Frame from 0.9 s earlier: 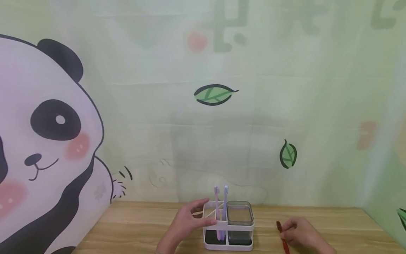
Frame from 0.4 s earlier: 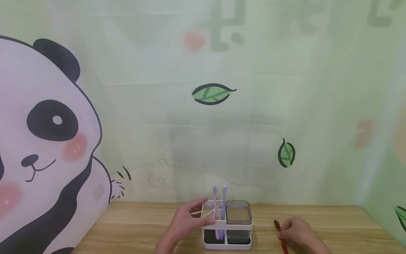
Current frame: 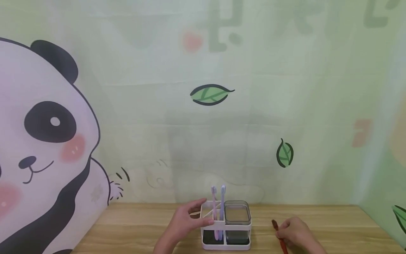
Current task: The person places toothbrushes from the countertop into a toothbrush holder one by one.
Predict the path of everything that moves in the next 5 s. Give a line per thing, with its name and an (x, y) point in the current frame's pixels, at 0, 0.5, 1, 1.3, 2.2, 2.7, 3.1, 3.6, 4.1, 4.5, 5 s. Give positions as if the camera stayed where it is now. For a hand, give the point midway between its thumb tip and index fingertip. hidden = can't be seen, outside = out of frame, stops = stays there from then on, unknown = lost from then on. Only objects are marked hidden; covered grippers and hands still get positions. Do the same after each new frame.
dark red toothbrush: (282, 242) (286, 232) (288, 222) (287, 219) (282, 210) (275, 202) (262, 194) (242, 189) (234, 190) (229, 197) (226, 202)
right hand: (269, 226) (271, 213) (272, 200) (273, 196) (271, 188) (267, 181) (260, 173) (243, 170) (235, 173) (230, 176) (225, 179)

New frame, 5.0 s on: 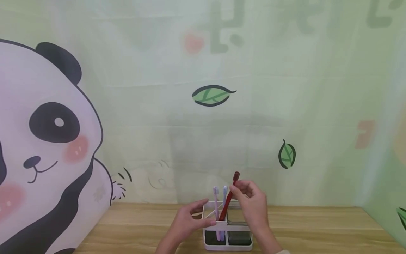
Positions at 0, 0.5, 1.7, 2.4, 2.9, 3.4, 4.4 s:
dark red toothbrush: (227, 202) (226, 206) (223, 213) (223, 215) stops
right hand: (227, 180) (224, 183) (221, 193) (220, 195) stops

